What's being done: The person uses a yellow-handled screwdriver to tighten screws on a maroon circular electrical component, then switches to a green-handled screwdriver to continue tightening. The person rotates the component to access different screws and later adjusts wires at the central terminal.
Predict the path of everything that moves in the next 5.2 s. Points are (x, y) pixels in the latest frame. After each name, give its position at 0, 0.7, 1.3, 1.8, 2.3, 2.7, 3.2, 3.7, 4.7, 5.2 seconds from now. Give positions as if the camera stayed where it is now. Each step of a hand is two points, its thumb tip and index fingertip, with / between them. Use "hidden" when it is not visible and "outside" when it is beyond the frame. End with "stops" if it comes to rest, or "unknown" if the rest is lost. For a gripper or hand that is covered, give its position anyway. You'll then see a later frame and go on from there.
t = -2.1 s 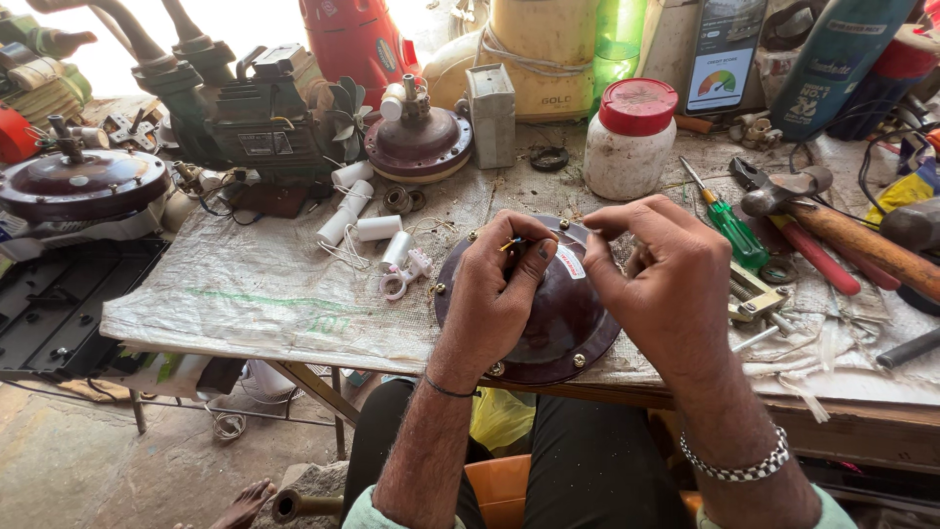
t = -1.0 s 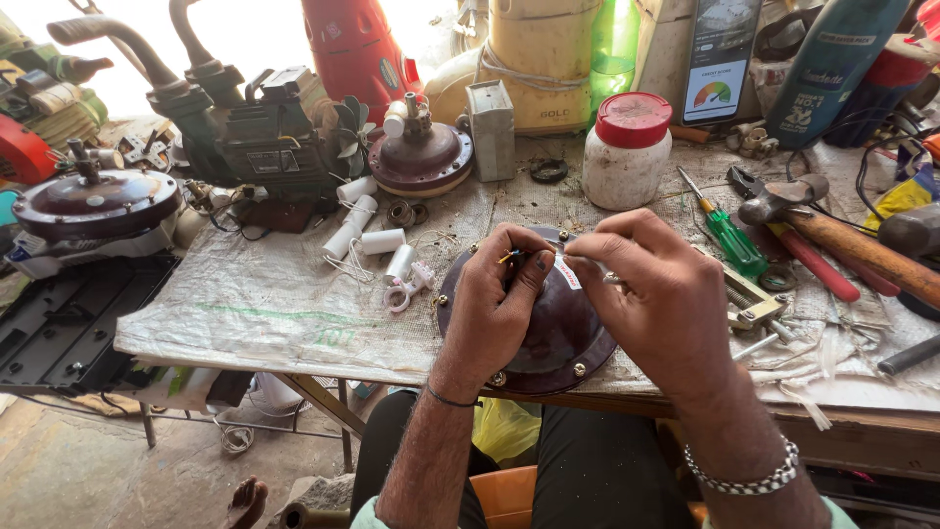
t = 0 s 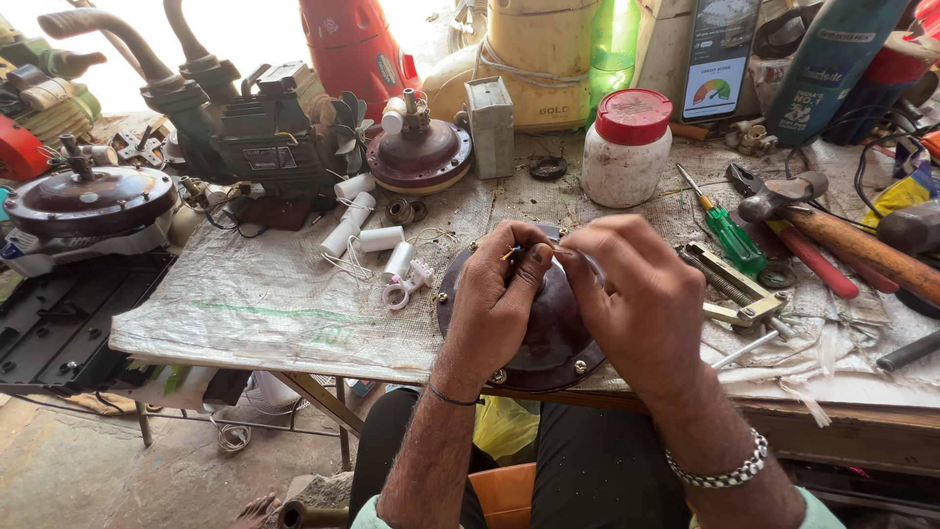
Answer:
yellow-handled screwdriver: (618, 268) (633, 275) (597, 304) (576, 293) (558, 294) (555, 283) (558, 287) (558, 287) (532, 286) (555, 293)
bunch of thin coloured motor wires: (513, 251) (519, 246) (494, 227) (499, 235) (504, 238) (504, 237) (500, 238) (511, 236) stops
left hand: (545, 247)/(547, 249) (533, 268)/(554, 241) (514, 220)/(537, 218) (527, 236)/(522, 238) (532, 236)/(521, 239) (528, 236)/(519, 237) (528, 238)/(521, 237) (534, 239)/(514, 240) (523, 246)/(514, 227) (518, 245)/(516, 228)
right hand: (570, 253)/(572, 234) (609, 276)/(625, 218) (577, 317)/(574, 279) (564, 306)/(560, 275) (550, 308)/(554, 284) (559, 297)/(553, 272) (560, 305)/(558, 277) (549, 296)/(550, 272) (544, 302)/(543, 293) (552, 304)/(556, 268)

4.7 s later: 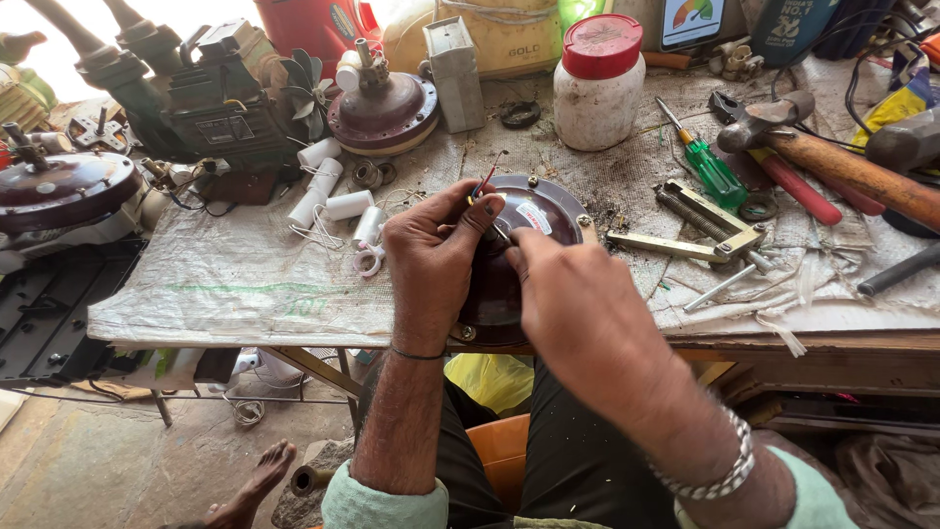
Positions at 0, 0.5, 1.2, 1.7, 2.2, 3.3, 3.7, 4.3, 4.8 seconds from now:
yellow-handled screwdriver: (507, 241) (529, 246) (528, 240) (520, 246) (535, 246) (629, 192) (640, 225) (538, 247) (535, 248)
left hand: (496, 200)/(487, 181) (491, 199)/(489, 181) (490, 192)/(485, 186) (495, 191)/(489, 189) (497, 195)/(488, 193) (502, 191)/(509, 188) (520, 228)/(511, 201) (513, 190)/(507, 186) (506, 193)/(506, 184)
right hand: (518, 256)/(519, 247) (526, 257)/(529, 220) (531, 259)/(538, 231) (520, 264)/(536, 242) (524, 249)/(514, 215) (609, 188)/(623, 183) (600, 232)/(606, 193) (537, 264)/(534, 231) (533, 267)/(534, 241)

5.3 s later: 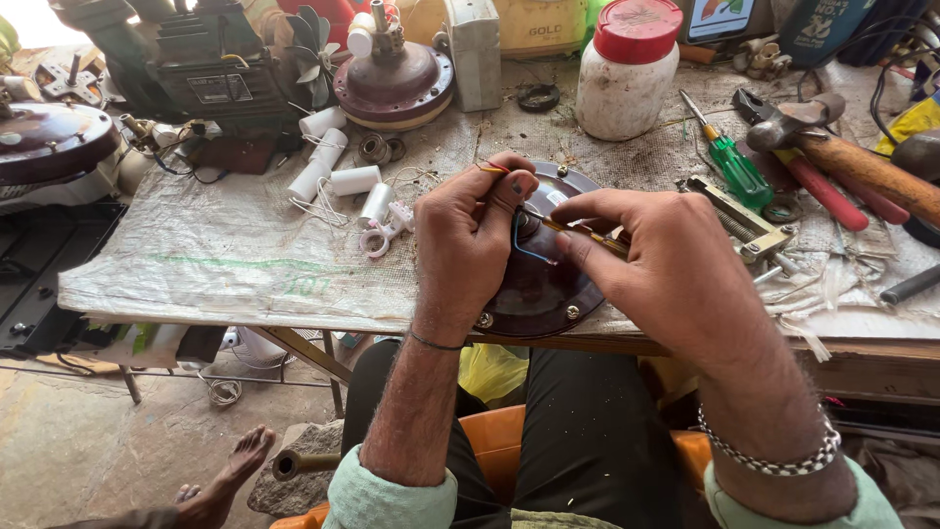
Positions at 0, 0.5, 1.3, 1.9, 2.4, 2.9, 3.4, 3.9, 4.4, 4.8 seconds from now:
yellow-handled screwdriver: (585, 234) (569, 230) (598, 210) (575, 218) (608, 223) (648, 231) (578, 244) (549, 229) (570, 255) (556, 244)
bunch of thin coloured motor wires: (496, 172) (506, 170) (507, 169) (508, 181) (514, 189) (530, 223) (526, 218) stops
left hand: (526, 171)/(529, 164) (531, 175)/(534, 171) (532, 176)/(542, 174) (517, 222)/(537, 188) (513, 248)/(537, 164) (547, 233)/(544, 163) (514, 193)/(537, 169) (508, 179)/(527, 149) (518, 188)/(529, 162) (521, 184)/(521, 164)
right hand: (566, 242)/(562, 212) (564, 230)/(551, 213) (576, 226)/(558, 201) (555, 226)/(562, 211) (556, 246)/(545, 233) (617, 245)/(613, 210) (570, 257)/(563, 218) (552, 248)/(547, 214) (543, 244)/(555, 221) (544, 246)/(549, 229)

